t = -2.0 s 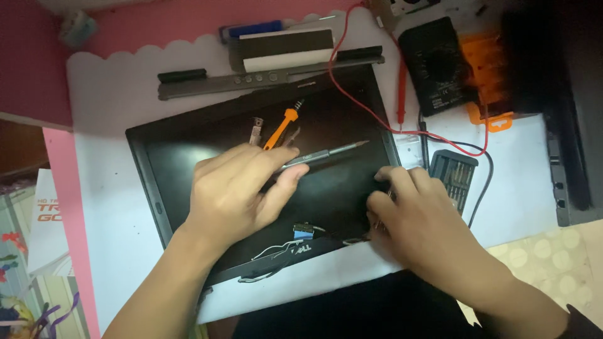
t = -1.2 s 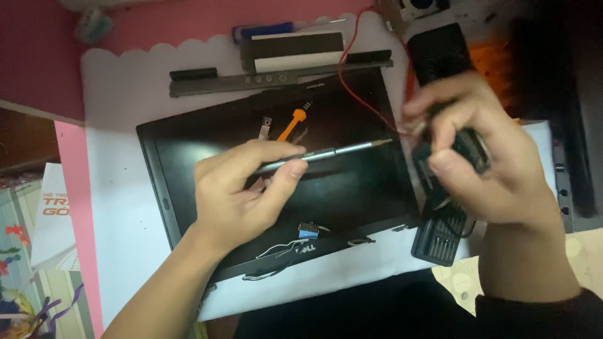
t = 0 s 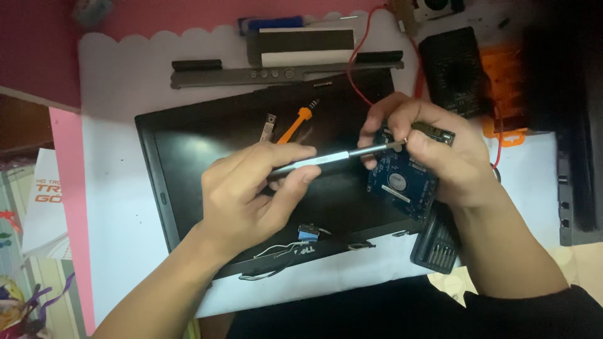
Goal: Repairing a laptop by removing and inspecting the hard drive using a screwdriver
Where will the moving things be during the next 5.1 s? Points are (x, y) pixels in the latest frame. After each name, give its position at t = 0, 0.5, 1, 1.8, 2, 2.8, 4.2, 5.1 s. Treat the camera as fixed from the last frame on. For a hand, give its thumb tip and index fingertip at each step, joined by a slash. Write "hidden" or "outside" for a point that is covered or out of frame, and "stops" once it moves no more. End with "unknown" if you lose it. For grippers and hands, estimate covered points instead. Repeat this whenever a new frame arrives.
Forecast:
silver precision screwdriver: (328, 158) (325, 154) (330, 158) (329, 161) (327, 161) (341, 178) stops
laptop hard drive: (407, 171) (411, 169) (423, 169) (431, 152) (431, 150) (410, 181) (406, 177) (406, 175)
left hand: (311, 170)/(308, 155) (308, 163)/(303, 154) (312, 168)/(307, 157) (311, 171)/(307, 168) (308, 164)/(307, 172) (324, 189)/(321, 176) (325, 194)/(312, 168) (330, 199)/(324, 152)
right hand: (409, 141)/(397, 144) (411, 141)/(393, 137) (403, 142)/(395, 138) (396, 149)/(394, 138) (395, 146)/(396, 138) (476, 127)/(372, 147) (467, 149)/(372, 139) (470, 137)/(370, 145)

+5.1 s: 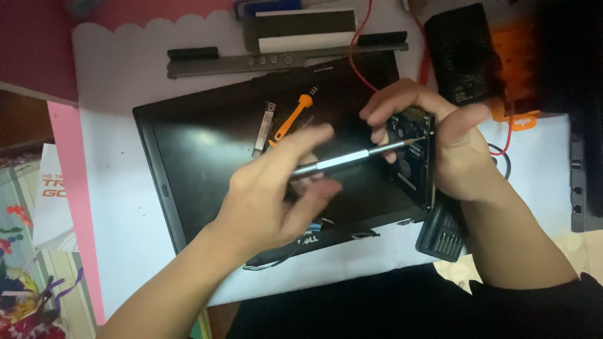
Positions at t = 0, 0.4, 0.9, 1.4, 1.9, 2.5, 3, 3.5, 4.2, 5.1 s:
silver precision screwdriver: (344, 159) (342, 156) (348, 157) (351, 162) (362, 192) (362, 198) (368, 202) (333, 163) (278, 144) (190, 98)
laptop hard drive: (413, 158) (410, 159) (410, 157) (413, 162) (428, 183) (424, 194) (425, 189) (456, 172) (447, 152) (365, 168)
orange and black screwdriver: (293, 116) (293, 116) (293, 116) (293, 116) (293, 116) (293, 116) (293, 116) (293, 116) (293, 116) (223, 91)
left hand: (334, 185)/(326, 137) (331, 180)/(317, 129) (321, 170)/(325, 163) (327, 170)/(332, 174) (346, 208)/(341, 187) (349, 213)/(329, 206) (345, 215)/(367, 189) (315, 178)/(330, 161) (294, 149)/(261, 136) (205, 118)/(185, 121)
right hand: (482, 114)/(375, 128) (481, 113)/(370, 128) (472, 102)/(369, 121) (472, 98)/(367, 127) (483, 136)/(385, 161) (448, 126)/(377, 176) (455, 141)/(378, 177) (485, 148)/(417, 151) (413, 129)/(408, 120) (338, 181)/(328, 134)

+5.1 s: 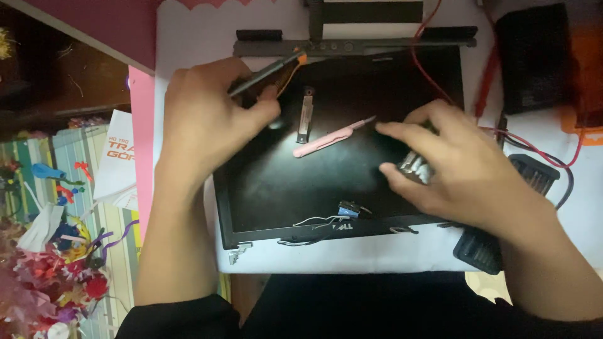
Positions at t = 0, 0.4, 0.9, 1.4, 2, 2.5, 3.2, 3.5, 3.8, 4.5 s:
silver precision screwdriver: (259, 76) (261, 98) (272, 126) (258, 90) (271, 91) (282, 97) (371, 149) (370, 146) (369, 149) (366, 154)
laptop hard drive: (416, 162) (408, 168) (408, 150) (338, 135) (345, 130) (347, 139) (480, 138) (479, 140) (482, 141) (477, 147)
orange and black screwdriver: (290, 72) (283, 84) (295, 96) stops
pink-handled scalpel: (330, 139) (346, 168) (365, 191) stops
left hand: (269, 96)/(251, 97) (276, 106)/(249, 117) (281, 129)/(254, 139) (260, 97)/(232, 111) (273, 100)/(241, 113) (282, 103)/(267, 108) (362, 156)/(365, 138) (359, 154)/(363, 137) (358, 156)/(361, 141) (354, 154)/(347, 151)
right hand: (386, 171)/(382, 125) (381, 175)/(378, 139) (396, 154)/(388, 140) (324, 144)/(325, 127) (332, 138)/(328, 123) (343, 144)/(349, 131) (440, 138)/(448, 136) (443, 142)/(449, 140) (446, 141)/(451, 136) (436, 147)/(438, 145)

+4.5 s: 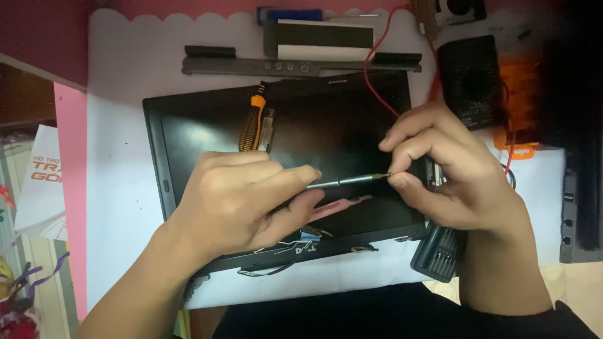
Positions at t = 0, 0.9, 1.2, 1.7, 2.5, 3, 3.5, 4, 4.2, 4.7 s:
silver precision screwdriver: (328, 185) (323, 186) (324, 181) (353, 205) (356, 204) (355, 203) (353, 201) (345, 202) stops
laptop hard drive: (432, 175) (431, 178) (439, 170) (429, 210) (409, 217) (414, 210) (414, 207) (411, 207) stops
left hand: (315, 185)/(309, 182) (316, 189)/(306, 191) (311, 187)/(304, 189) (344, 212)/(336, 199) (345, 213)/(339, 197) (343, 211)/(335, 196) (335, 202)/(321, 209) (340, 213)/(333, 193) (339, 206)/(325, 205) (341, 215)/(333, 204)
right hand: (394, 175)/(396, 172) (392, 177)/(392, 174) (421, 193)/(413, 143) (503, 123)/(437, 181) (462, 141)/(416, 188) (468, 142)/(413, 184) (459, 152)/(406, 182) (450, 154)/(406, 184) (444, 153)/(404, 184) (447, 163)/(402, 189)

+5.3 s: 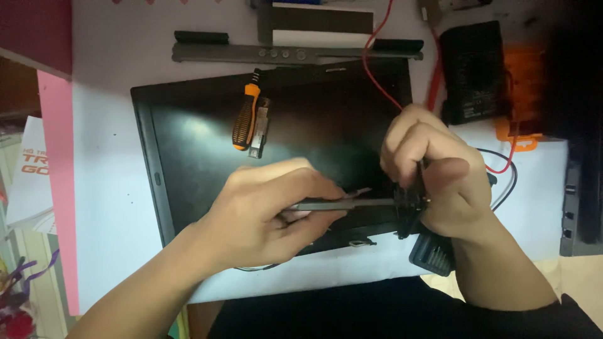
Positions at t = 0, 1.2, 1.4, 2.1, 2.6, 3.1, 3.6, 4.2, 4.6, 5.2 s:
silver precision screwdriver: (341, 204) (369, 222) (365, 217) (317, 158) (315, 199) stops
laptop hard drive: (410, 202) (422, 224) (420, 217) (440, 151) (402, 165) (389, 161) (380, 190) (371, 207) (371, 203) (372, 199)
small metal drive bracket: (259, 128) (259, 128) (259, 128) (259, 128) (270, 108) (264, 115) (325, 162) (351, 185) (352, 185) (346, 165)
left hand: (338, 207)/(338, 204) (344, 235)/(357, 217) (338, 232)/(349, 204) (308, 164)/(291, 160) (282, 143)/(261, 118) (264, 142)/(255, 109) (305, 157)/(308, 112) (333, 174)/(346, 156) (340, 191)/(348, 168) (327, 168)/(328, 149)
right hand: (459, 167)/(405, 185) (453, 162)/(415, 212) (437, 157)/(411, 207) (527, 61)/(435, 108) (399, 162)/(390, 112) (383, 159)/(379, 127) (371, 169)/(355, 139) (365, 199)/(347, 136) (361, 196)/(346, 140) (366, 191)/(348, 135)

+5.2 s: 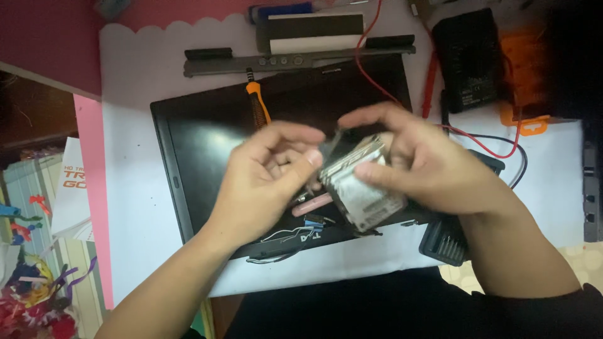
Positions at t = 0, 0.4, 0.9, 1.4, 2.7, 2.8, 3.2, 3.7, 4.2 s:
laptop hard drive: (364, 185) (406, 124) (372, 128) (367, 182) (359, 196) (357, 196) (353, 186) (359, 184) (361, 178)
small metal drive bracket: (328, 151) (308, 145) (308, 161) (312, 167) (323, 179) (325, 176) (328, 171) (340, 163) (350, 162)
left hand: (320, 159)/(320, 142) (307, 153)/(297, 123) (313, 166)/(314, 140) (314, 163)/(318, 131) (330, 180)/(341, 167) (329, 177)/(339, 167) (326, 168)/(338, 167) (327, 171)/(341, 162) (323, 168)/(343, 162)
right hand: (356, 177)/(339, 128) (407, 96)/(385, 84) (393, 105)/(386, 79) (354, 194)/(346, 122) (348, 215)/(337, 146) (349, 215)/(336, 144) (345, 217)/(338, 125) (341, 206)/(340, 140) (337, 198)/(348, 155)

